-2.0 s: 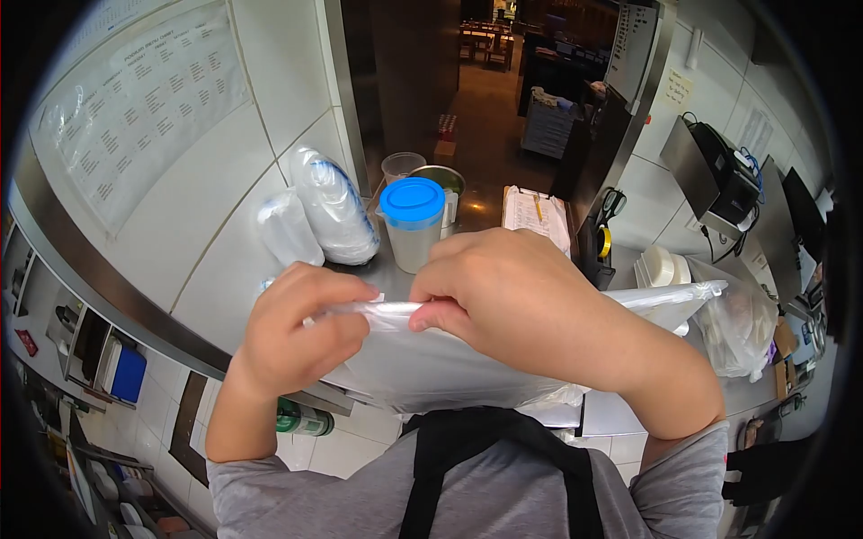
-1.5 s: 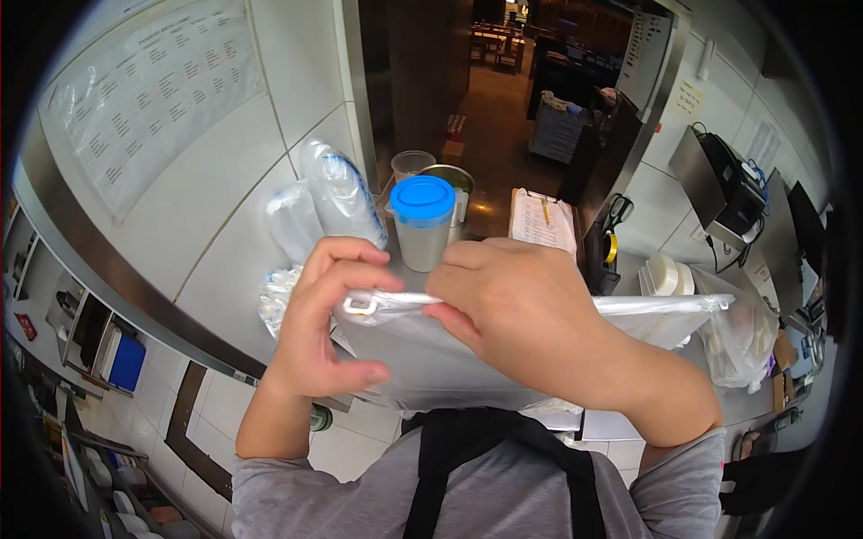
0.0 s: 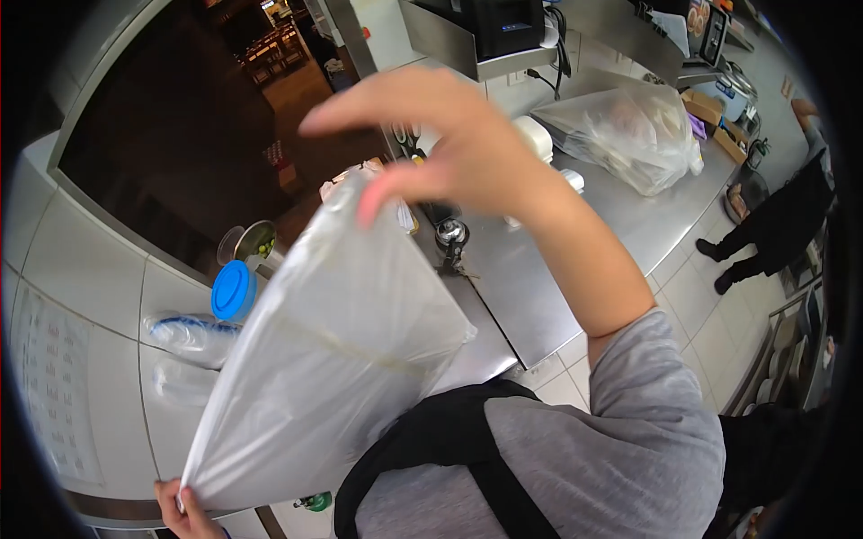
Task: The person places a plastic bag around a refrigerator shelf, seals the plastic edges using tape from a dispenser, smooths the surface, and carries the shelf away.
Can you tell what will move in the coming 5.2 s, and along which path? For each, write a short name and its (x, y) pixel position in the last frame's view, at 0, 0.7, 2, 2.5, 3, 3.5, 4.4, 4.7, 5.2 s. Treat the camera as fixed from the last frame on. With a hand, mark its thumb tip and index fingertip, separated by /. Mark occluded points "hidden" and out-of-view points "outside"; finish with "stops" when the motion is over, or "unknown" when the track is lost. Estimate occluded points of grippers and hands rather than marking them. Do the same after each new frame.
white refrigerator shelf in a clear plastic bag: (344, 353) (335, 353) (260, 430) (253, 466) (263, 452) (332, 346) (358, 320) (350, 317) (290, 365)
left hand: (183, 489)/(180, 479) (201, 521)/(207, 525) (190, 443)/(186, 439) (187, 460)/(179, 449) (192, 455)/(183, 446) (231, 424)/(193, 405) (221, 376)/(216, 368) (217, 384)/(215, 374) (208, 376)/(213, 366)
right hand: (349, 199)/(331, 140) (429, 185)/(441, 190) (192, 444)/(174, 366) (188, 451)/(179, 381) (210, 445)/(167, 381) (447, 212)/(455, 186) (434, 181)/(442, 194) (436, 189)/(439, 198) (479, 165)/(475, 167)

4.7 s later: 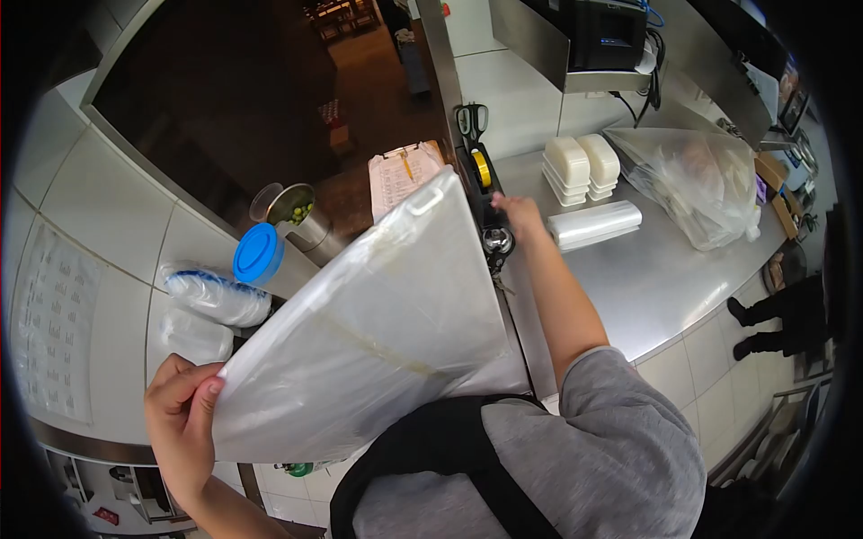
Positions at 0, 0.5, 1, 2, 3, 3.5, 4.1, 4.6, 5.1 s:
white refrigerator shelf in a clear plastic bag: (375, 334) (300, 386) (264, 414) (258, 411) (318, 386) (368, 366) (292, 286) (276, 364) (269, 458)
left hand: (219, 382)/(219, 370) (210, 375)/(218, 363) (238, 376)/(217, 345) (234, 371)/(228, 363) (258, 366)/(229, 358) (259, 381)/(239, 366) (174, 371)/(175, 349) (276, 438)/(250, 416) (193, 416)/(170, 402)
right hand: (492, 194)/(493, 203) (543, 180)/(538, 179) (245, 372)/(238, 381) (239, 346)/(250, 361) (449, 300)/(483, 277) (495, 359)/(495, 346) (587, 277)/(565, 231) (195, 400)/(221, 316) (231, 426)/(237, 384)

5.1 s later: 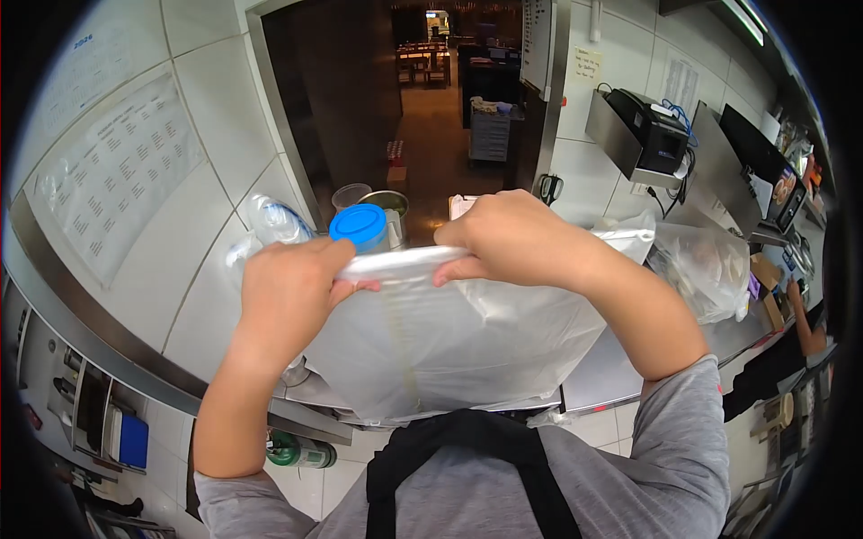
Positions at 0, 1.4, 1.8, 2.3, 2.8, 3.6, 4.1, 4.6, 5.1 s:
white refrigerator shelf in a clear plastic bag: (458, 330) (508, 295) (462, 283) (482, 283) (491, 283) (532, 300) (554, 322) (498, 308) (462, 304)
left hand: (361, 288)/(342, 264) (428, 249)/(436, 237) (358, 255)/(361, 247) (382, 273)/(385, 257) (387, 274)/(391, 258) (426, 272)/(420, 245) (409, 293)/(407, 276) (394, 292)/(400, 262) (436, 268)/(430, 252)
right hand: (447, 286)/(468, 255) (481, 241)/(488, 237) (535, 242)/(540, 242) (549, 239)/(555, 253) (553, 259)/(554, 264) (567, 253)/(590, 224) (595, 239)/(630, 181) (615, 235)/(645, 187) (497, 288)/(480, 293)

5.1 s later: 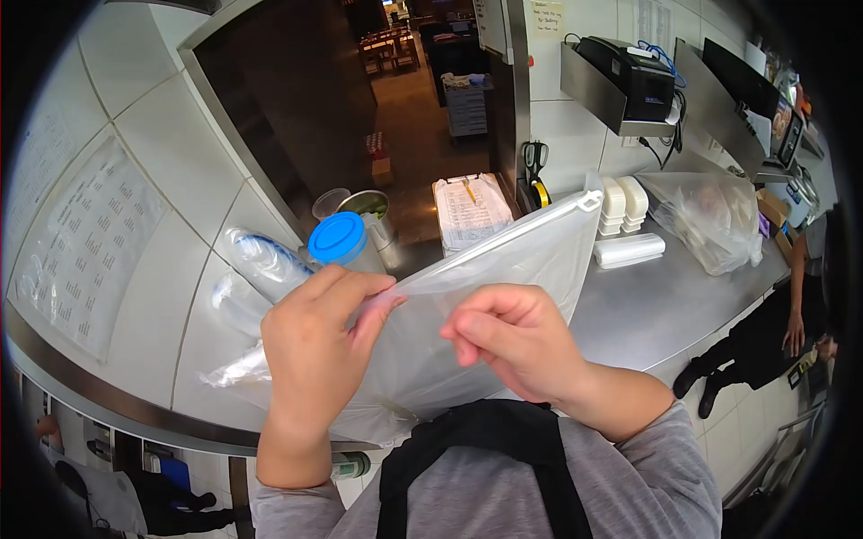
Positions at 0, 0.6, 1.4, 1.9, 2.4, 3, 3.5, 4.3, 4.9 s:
white refrigerator shelf in a clear plastic bag: (431, 337) (537, 324) (584, 335) (574, 330) (538, 336) (524, 326) (544, 318) (549, 321) (546, 330)
strip of clear tape: hidden hidden (617, 150) (630, 164) hidden hidden hidden hidden (637, 214)
left hand: (394, 300)/(383, 283) (514, 263)/(507, 236) (544, 236)/(535, 240) (435, 311)/(425, 303) (480, 270)/(476, 277) (543, 284)/(529, 247) (553, 254)/(547, 248) (591, 253)/(590, 235) (576, 241)/(588, 241)
right hand: (465, 319)/(444, 328) (635, 332)/(621, 264) (584, 251)/(623, 150) (603, 245)/(633, 158) (671, 287)/(704, 239) (663, 299)/(620, 312) (616, 248)/(665, 200) (679, 247)/(659, 256) (640, 218)/(619, 255)

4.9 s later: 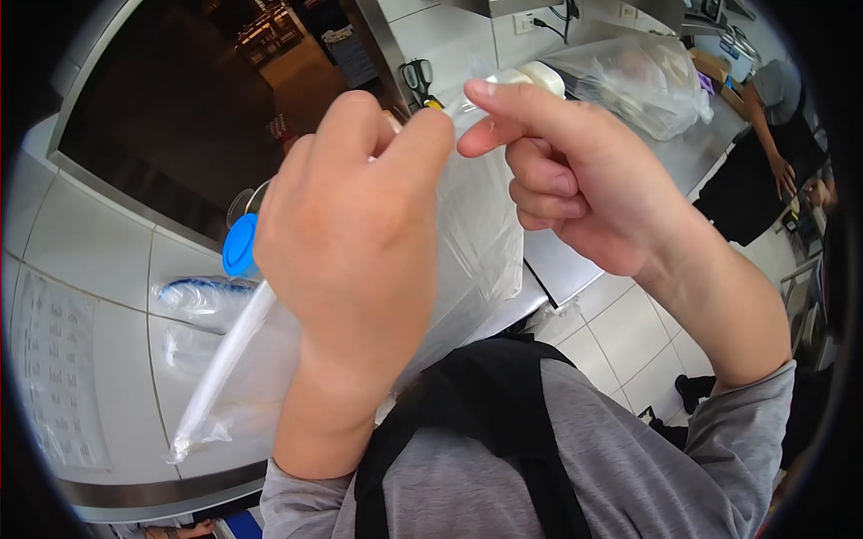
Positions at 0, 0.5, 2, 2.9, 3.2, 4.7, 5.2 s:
white refrigerator shelf in a clear plastic bag: (398, 303) (440, 295) (427, 286) (408, 279) (411, 272) (318, 263) (253, 350)
strip of clear tape: (475, 78) (459, 108) (428, 125) hidden hidden hidden hidden
left hand: (405, 159)/(411, 152) (406, 151)/(405, 150) (419, 163)/(413, 123) (236, 363)/(210, 329) (218, 392)/(204, 376) (261, 347)/(194, 337) (216, 363)/(204, 341)
right hand: (484, 82)/(473, 153) (471, 110)/(483, 175) (432, 141)/(471, 171) (477, 194)/(462, 173) (483, 186)/(486, 177) (492, 125)/(497, 123) (329, 400)/(310, 403)

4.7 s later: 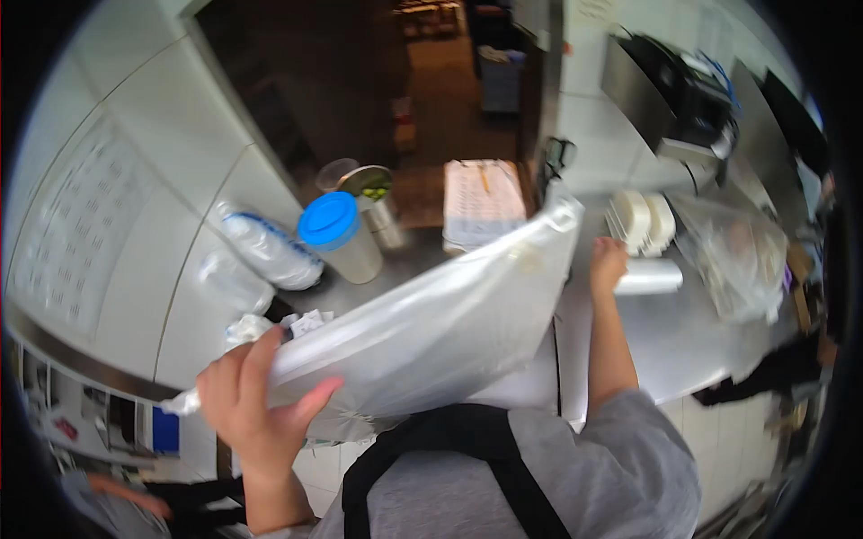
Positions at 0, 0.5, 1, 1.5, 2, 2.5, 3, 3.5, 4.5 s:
white refrigerator shelf in a clear plastic bag: (425, 337) (338, 389) (326, 418) (327, 420) (353, 413) (352, 403) (349, 391) (442, 316) (433, 321)
left hand: (334, 373)/(276, 337) (286, 369)/(291, 356) (300, 404)/(304, 393) (299, 373)/(309, 353) (334, 372)/(319, 355) (243, 367)/(223, 345) (262, 391)/(238, 356) (230, 373)/(221, 374) (234, 395)/(222, 382)
right hand: (599, 242)/(604, 241) (393, 463)/(377, 461) (359, 372)/(354, 402) (327, 353)/(372, 394) (436, 405)/(476, 410) (439, 356)/(482, 334) (436, 325)/(479, 290) (696, 194)/(685, 185) (574, 247)/(586, 253)

